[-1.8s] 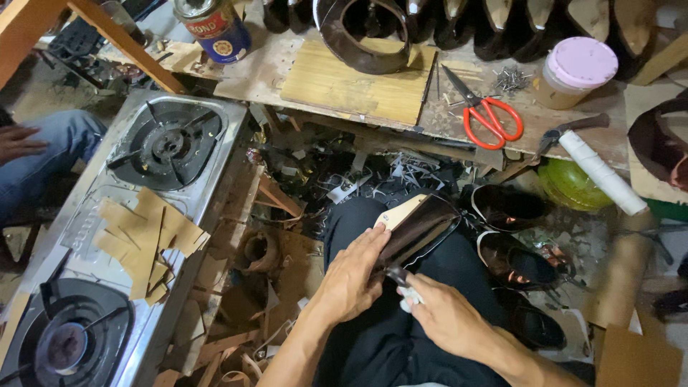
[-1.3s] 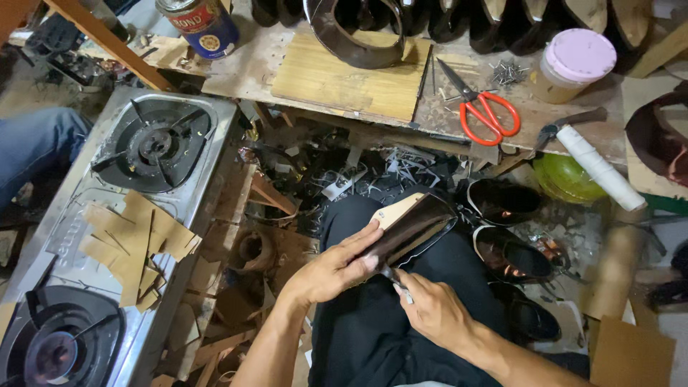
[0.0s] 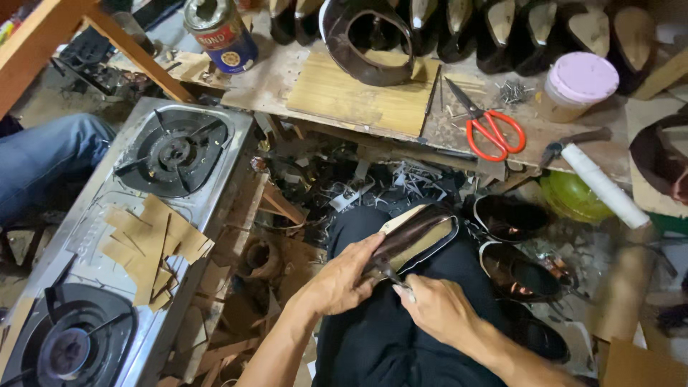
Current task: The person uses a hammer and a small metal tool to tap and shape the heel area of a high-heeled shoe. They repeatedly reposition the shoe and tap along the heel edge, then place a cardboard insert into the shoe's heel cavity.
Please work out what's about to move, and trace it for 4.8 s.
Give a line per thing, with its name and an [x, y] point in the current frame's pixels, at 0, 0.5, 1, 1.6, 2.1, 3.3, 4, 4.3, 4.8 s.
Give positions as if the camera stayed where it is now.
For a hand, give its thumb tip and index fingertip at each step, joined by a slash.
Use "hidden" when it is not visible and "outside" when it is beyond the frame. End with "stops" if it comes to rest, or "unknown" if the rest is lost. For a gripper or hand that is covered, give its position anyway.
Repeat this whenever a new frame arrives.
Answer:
dark brown shoe on a wooden last: [411, 241] [409, 242] [407, 219] [412, 231] [416, 230] [422, 230] [426, 225] [427, 225] [402, 235]
lasting pincers with white-wrapped handles: [399, 284] [406, 309] [432, 309] [417, 275] [411, 275] [433, 260] [453, 262] [466, 246] [443, 239]
left hand: [368, 285]/[381, 233] [396, 255]/[393, 223] [386, 228]/[371, 190] [375, 276]/[385, 237] [387, 263]/[389, 228] [406, 248]/[403, 214] [400, 249]/[407, 203] [406, 246]/[410, 202] [381, 276]/[363, 227]
right hand: [402, 299]/[416, 300] [401, 319]/[417, 324] [428, 316]/[421, 320] [423, 287]/[416, 259] [421, 293]/[422, 274] [458, 286]/[443, 249] [445, 264]/[451, 255] [459, 250]/[460, 244] [440, 254]/[458, 263]

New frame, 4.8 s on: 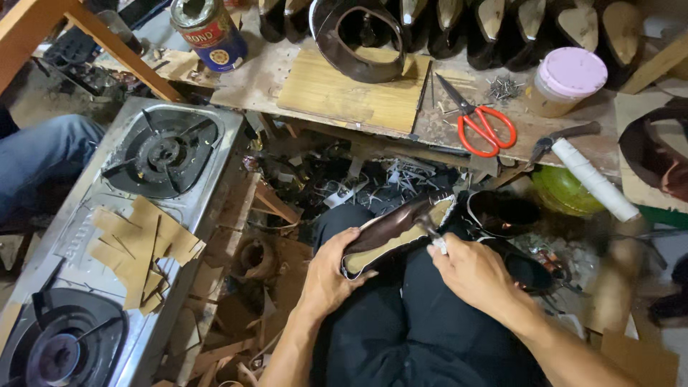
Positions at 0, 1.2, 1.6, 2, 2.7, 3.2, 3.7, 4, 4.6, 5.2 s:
dark brown shoe on a wooden last: [394, 233] [394, 314] [411, 320] [426, 328] [356, 287] outside [172, 293] [407, 273] [419, 321] [423, 350]
lasting pincers with white-wrapped handles: [435, 236] [447, 287] [448, 305] [485, 307] [465, 302] [445, 262] [439, 251] [453, 266] [462, 290] [457, 327]
left hand: [375, 275]/[356, 227] [368, 299]/[376, 250] [397, 270]/[408, 254] [426, 290]/[434, 272] [367, 341]/[347, 278] outside [214, 341]/[155, 311] [403, 338]/[383, 258] [415, 300]/[404, 243] [410, 273]/[424, 287]
right hand: [433, 252]/[451, 260] [449, 297]/[436, 295] [450, 315]/[435, 317] [489, 322]/[479, 327] [475, 308]/[454, 301] [438, 266]/[431, 261] [433, 273]/[422, 248] [425, 286]/[430, 253] [450, 304]/[443, 286] [463, 343]/[483, 349]

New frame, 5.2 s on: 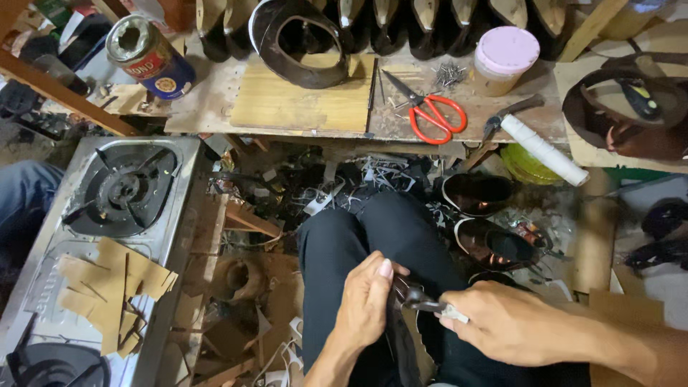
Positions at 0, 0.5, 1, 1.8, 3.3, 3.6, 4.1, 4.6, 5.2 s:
dark brown shoe on a wooden last: [406, 335] [405, 333] [398, 327] [410, 316] [414, 329] [417, 330] [425, 331] [422, 338] [415, 339]
lasting pincers with white-wrapped handles: [439, 307] [443, 303] [427, 299] [427, 278] [432, 299] [433, 303] [448, 313] [440, 309] [431, 319]
left hand: [383, 264]/[401, 275] [378, 261]/[397, 274] [359, 251]/[377, 264] [406, 286]/[393, 231] [402, 285]/[403, 253] [402, 289]/[404, 259] [419, 302]/[413, 265] [409, 301]/[411, 256] [396, 306]/[400, 272]
right hand: [445, 322]/[465, 324] [439, 319]/[450, 332] [429, 319]/[425, 306] [460, 294]/[429, 252] [438, 317]/[431, 274] [439, 320]/[434, 277] [461, 337]/[441, 286] [447, 330]/[441, 289] [435, 336]/[428, 299]

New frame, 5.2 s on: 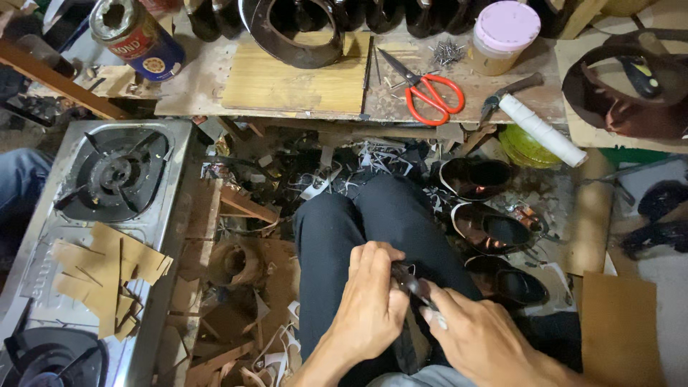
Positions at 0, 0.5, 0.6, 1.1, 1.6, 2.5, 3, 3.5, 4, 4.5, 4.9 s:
dark brown shoe on a wooden last: [411, 322] [399, 307] [400, 307] [398, 306] [343, 242] [348, 237] [346, 231] [343, 225] [367, 211] [380, 204] [376, 202]
lasting pincers with white-wrapped handles: [427, 303] [448, 292] [495, 333] [415, 290] [376, 259] [361, 272] [372, 272] [370, 267] hidden hidden hidden
left hand: [391, 291]/[396, 257] [367, 239]/[390, 240] [366, 235]/[388, 242] [363, 236]/[383, 243] [332, 251]/[324, 221] [335, 256]/[327, 232] [343, 254]/[339, 233] [338, 247]/[334, 228] [310, 223]/[322, 209] [322, 208]/[337, 199] [353, 240]/[325, 198]
right hand: [431, 319]/[424, 284] [442, 306]/[438, 283] [451, 317]/[448, 296] [408, 295]/[424, 294] [376, 264]/[370, 260] [372, 286]/[360, 247] [378, 284]/[366, 243] [376, 277]/[366, 244] [427, 283]/[415, 262] [435, 280]/[427, 263] [449, 274]/[437, 256]

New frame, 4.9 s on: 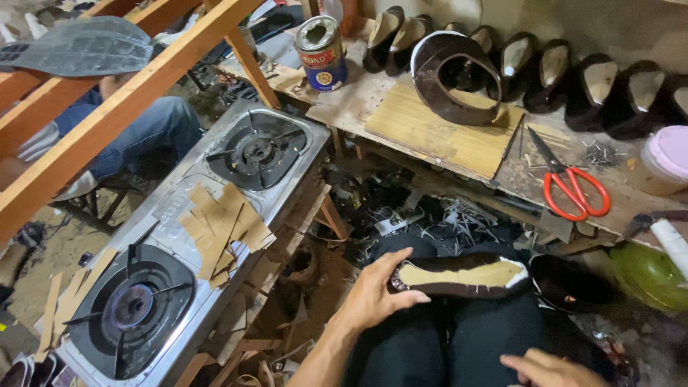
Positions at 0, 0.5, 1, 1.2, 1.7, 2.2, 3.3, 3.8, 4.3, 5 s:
dark brown shoe on a wooden last: [460, 275] [463, 281] [463, 292] [460, 296] [454, 294] [460, 290] [455, 291] [468, 299] [467, 306] [463, 317]
hammer with white-wrapped handle: [669, 239] outside [661, 260] [683, 325] [538, 355] [461, 312] [519, 319] [561, 337] [670, 360] outside
left hand: [422, 302]/[409, 250] [424, 305]/[415, 263] [423, 316]/[420, 278] [422, 320]/[417, 281] [419, 322]/[403, 273] [418, 315]/[407, 271] [423, 316]/[407, 269] [424, 302]/[434, 270] [418, 306]/[428, 273] [417, 329]/[427, 286]
right hand: [503, 383]/[494, 356] [643, 255]/[669, 238] [617, 269]/[660, 258] [555, 340]/[547, 322] [460, 352]/[461, 326] [436, 337]/[434, 300] [473, 334]/[479, 312] [506, 356]/[511, 337] [552, 359]/[553, 341] outside

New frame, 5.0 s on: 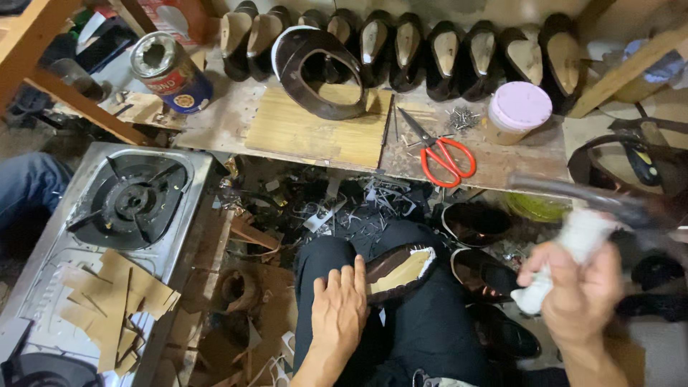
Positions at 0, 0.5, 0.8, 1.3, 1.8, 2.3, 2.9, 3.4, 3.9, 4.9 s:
dark brown shoe on a wooden last: [393, 273] [396, 277] [371, 293] [358, 267] [323, 253] [351, 266] [334, 260] [321, 263] [330, 280] [383, 301]
lasting pincers with white-wrapped handles: [430, 381] [430, 381] [430, 381] [429, 347] [429, 323] [390, 299] [371, 284] [469, 153] [466, 169] [466, 169]
hammer with white-wrapped handle: [575, 239] [502, 227] [537, 185] [543, 192] stops
left hand: [357, 300]/[356, 257] [386, 307]/[365, 271] [417, 298]/[409, 261] [376, 280]/[355, 248] [341, 261]/[316, 233] [360, 282]/[345, 241] [347, 267]/[324, 233] [334, 260]/[318, 239] [339, 263]/[325, 229] [365, 334]/[352, 282]
right hand: [556, 252]/[559, 233] [488, 243]/[504, 229] [530, 203]/[544, 177] [434, 369]/[444, 359] [443, 340]/[434, 306] [404, 315]/[379, 308] [368, 291]/[368, 284] [467, 159]/[474, 157] [427, 238]/[431, 214] [413, 315]/[416, 314]

